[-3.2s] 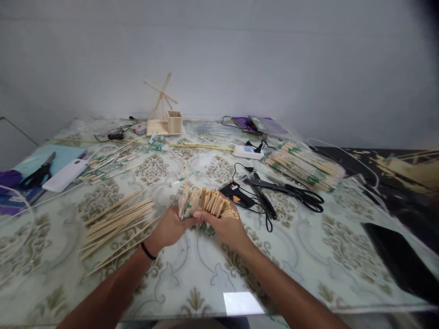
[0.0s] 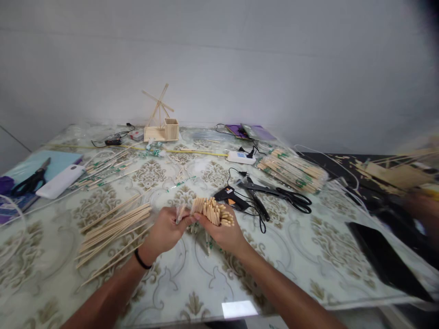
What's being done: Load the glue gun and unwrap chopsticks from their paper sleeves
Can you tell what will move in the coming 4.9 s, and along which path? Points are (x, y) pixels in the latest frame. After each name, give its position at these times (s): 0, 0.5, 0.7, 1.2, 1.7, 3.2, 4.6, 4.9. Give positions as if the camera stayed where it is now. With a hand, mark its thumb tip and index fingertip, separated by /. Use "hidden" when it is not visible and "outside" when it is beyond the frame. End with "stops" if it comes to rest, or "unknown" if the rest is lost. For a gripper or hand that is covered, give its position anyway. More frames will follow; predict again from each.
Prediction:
bundle of wooden chopsticks: (209, 213) (214, 208) (219, 208) (218, 214) (221, 213) (212, 209) (220, 227) (218, 228)
left hand: (197, 215)/(189, 231) (197, 214)/(186, 229) (198, 217)/(184, 232) (199, 222)/(186, 235) (198, 219)/(198, 207) (195, 212)/(191, 220) unknown

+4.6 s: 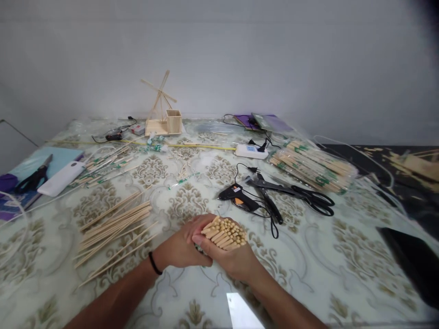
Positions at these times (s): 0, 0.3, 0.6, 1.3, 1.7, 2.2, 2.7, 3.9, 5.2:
bundle of wooden chopsticks: (223, 235) (222, 234) (216, 218) (213, 194) (207, 190) (206, 192) (214, 185) (262, 195) (215, 186)
bunch of clear green-printed chopstick sleeves: hidden hidden (203, 252) (204, 218) (199, 212) (195, 217) (191, 227) hidden (179, 210)
right hand: (191, 235)/(192, 243) (189, 239)/(191, 241) (208, 216)/(202, 206) (215, 143)/(220, 161) (209, 139)/(202, 142) (210, 135)/(203, 136) (225, 125)/(216, 125) (254, 145)/(268, 183) (200, 168)/(192, 168)

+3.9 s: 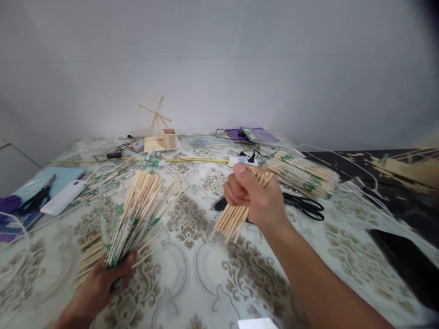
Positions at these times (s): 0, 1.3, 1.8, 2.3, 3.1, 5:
bundle of wooden chopsticks: (241, 203) (207, 197) (202, 187) (206, 186) (301, 166) (215, 173)
bunch of clear green-printed chopstick sleeves: hidden (177, 223) (180, 225) (184, 228) (178, 217) (158, 206)
right hand: (230, 163)/(248, 193) (192, 182)/(186, 182) (194, 175)/(196, 183) (202, 166)/(206, 176) (319, 126)/(339, 147) (207, 155)/(203, 169)

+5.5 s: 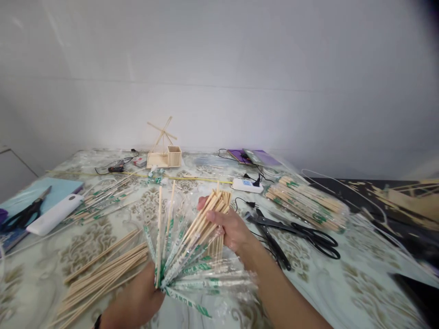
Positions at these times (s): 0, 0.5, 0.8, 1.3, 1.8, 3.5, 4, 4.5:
bundle of wooden chopsticks: (215, 218) (224, 208) (238, 206) (246, 209) (255, 213) (243, 218) (238, 209) (319, 189)
bunch of clear green-printed chopstick sleeves: (184, 260) (191, 268) (184, 262) (168, 235) (156, 217) (169, 243) hidden hidden
left hand: (164, 284)/(183, 271) (182, 292)/(194, 280) (173, 290)/(187, 280) (161, 265)/(160, 259) (165, 245)/(166, 255) (157, 270)/(160, 275) unknown
right hand: (206, 212)/(201, 209) (222, 187)/(225, 200) (248, 176)/(257, 189) unknown

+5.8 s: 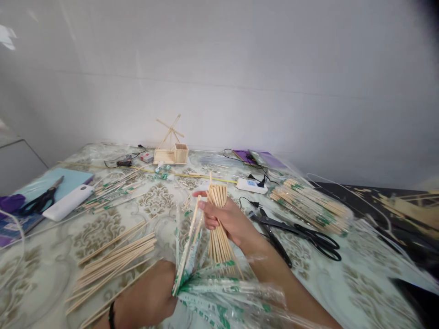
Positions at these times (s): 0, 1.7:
bundle of wooden chopsticks: (219, 221) (241, 263)
right hand: (196, 203)/(195, 198) (221, 250)/(223, 260)

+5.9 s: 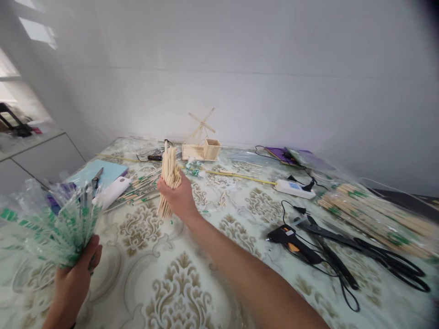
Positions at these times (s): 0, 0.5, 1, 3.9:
bundle of wooden chopsticks: (168, 178) (170, 189) (150, 217) (168, 218)
bunch of clear green-printed chopstick sleeves: hidden hidden (41, 232) (244, 196)
pile of bare wooden chopsticks: (168, 181) (170, 191) (148, 219) (166, 221)
right hand: (158, 179)/(157, 179) (157, 185)/(159, 179) (135, 226)/(133, 217) (228, 202)/(229, 198)

